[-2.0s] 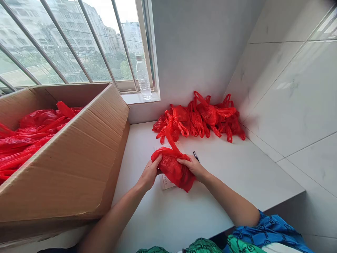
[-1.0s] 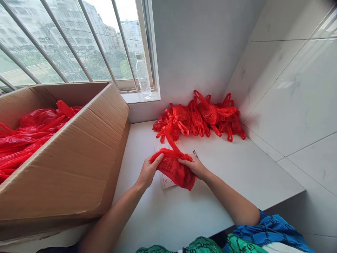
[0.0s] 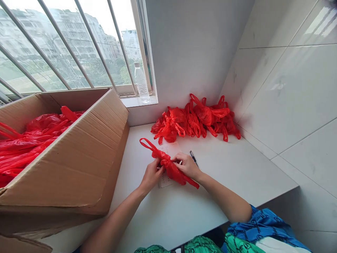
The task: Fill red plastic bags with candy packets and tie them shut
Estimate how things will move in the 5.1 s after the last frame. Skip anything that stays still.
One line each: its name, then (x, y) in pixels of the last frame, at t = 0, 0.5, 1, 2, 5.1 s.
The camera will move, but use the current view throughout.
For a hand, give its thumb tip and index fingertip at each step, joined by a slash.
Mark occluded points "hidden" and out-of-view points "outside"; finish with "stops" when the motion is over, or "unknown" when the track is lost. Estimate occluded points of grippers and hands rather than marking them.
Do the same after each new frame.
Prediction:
red plastic bag of candy: (172, 169) (171, 159) (171, 162) (170, 162) hidden
left hand: (166, 165)/(166, 165) (163, 175)/(156, 181) (170, 162)/(170, 150) (169, 161)/(171, 152) unknown
right hand: (172, 163)/(170, 164) (180, 153)/(176, 149) (172, 160)/(172, 149) (172, 163)/(173, 153) (178, 160)/(176, 163)

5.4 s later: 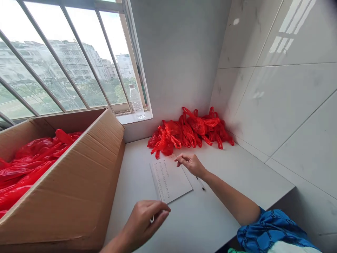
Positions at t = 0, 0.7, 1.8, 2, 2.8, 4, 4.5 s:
red plastic bag of candy: hidden (172, 132) (169, 176) (169, 175) (170, 174) (171, 187) (170, 190)
left hand: (165, 211)/(166, 212) (168, 196)/(168, 205) (156, 181)/(155, 173) (154, 180)/(151, 170) (141, 174)/(136, 160) (169, 179)/(168, 162) (168, 182)/(167, 166)
right hand: (178, 158)/(175, 163) (168, 138)/(168, 134) (180, 172)/(179, 173) (182, 168)/(180, 167) (181, 167)/(177, 163) (168, 178)/(167, 163) (166, 181)/(168, 166)

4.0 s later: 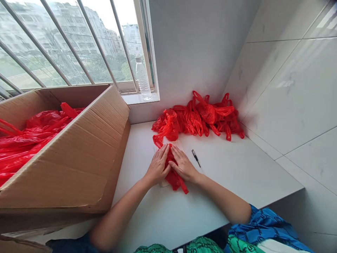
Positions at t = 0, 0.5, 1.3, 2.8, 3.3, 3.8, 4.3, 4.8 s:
left hand: (170, 163)/(171, 147) (170, 165)/(170, 151) (169, 165)/(169, 151) (165, 162)/(163, 162) (164, 158)/(162, 152) (160, 157)/(160, 151) (162, 157)/(159, 146) unknown
right hand: (170, 162)/(170, 147) (167, 164)/(170, 150) (168, 165)/(170, 150) (177, 162)/(179, 163) (178, 154)/(176, 154) (182, 148)/(180, 150) (170, 166)/(172, 148) (168, 171)/(170, 154)

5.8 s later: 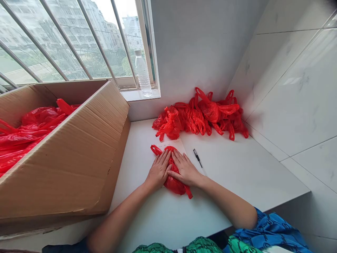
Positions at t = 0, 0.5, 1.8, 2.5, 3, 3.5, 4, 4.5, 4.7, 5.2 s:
red plastic bag of candy: (173, 174) (174, 172) outside hidden hidden hidden hidden hidden hidden hidden
red plastic bag of candy: hidden hidden hidden hidden hidden hidden hidden (171, 116) (172, 117) (171, 152)
right hand: (168, 172)/(171, 154) (184, 153)/(182, 144) (195, 150)/(195, 149) (197, 148)/(197, 147) (196, 142)/(194, 142) (196, 141)/(194, 142) (183, 129)/(180, 128) (170, 125)/(175, 125) (179, 119)/(180, 120) (186, 130)/(186, 131)

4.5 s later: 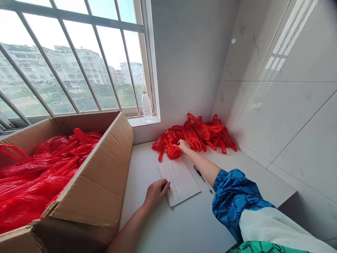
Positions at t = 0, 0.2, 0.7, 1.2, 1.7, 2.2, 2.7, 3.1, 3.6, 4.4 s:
red plastic bag of candy: (173, 137) (174, 137) (178, 168) (175, 173) (174, 174) (174, 176) (175, 176) (177, 173) (180, 183) (181, 185)
left hand: (169, 183)/(166, 191) (169, 183)/(167, 191) (154, 172)/(155, 170) (165, 177)/(163, 170) (166, 178)/(168, 167) (168, 181)/(170, 170) (168, 182)/(170, 172) (172, 182)/(171, 166) (168, 181)/(171, 174) (175, 181)/(177, 177)
right hand: (173, 145)/(176, 145) (180, 139)/(181, 140) (189, 146)/(188, 147) (184, 172)/(185, 173) (180, 176)/(178, 163) (177, 186)/(175, 166) (176, 187)/(176, 166) (183, 170)/(181, 162) (183, 175)/(178, 163) (186, 173)/(182, 174)

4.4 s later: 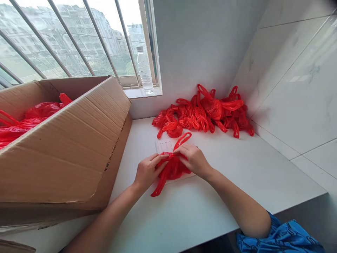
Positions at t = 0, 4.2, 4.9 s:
red plastic bag of candy: (172, 167) (5, 128) hidden
left hand: (165, 161)/(169, 157) (3, 131)/outside unknown
right hand: (180, 155)/(174, 155) (193, 143)/(193, 144) (194, 133)/(190, 135)

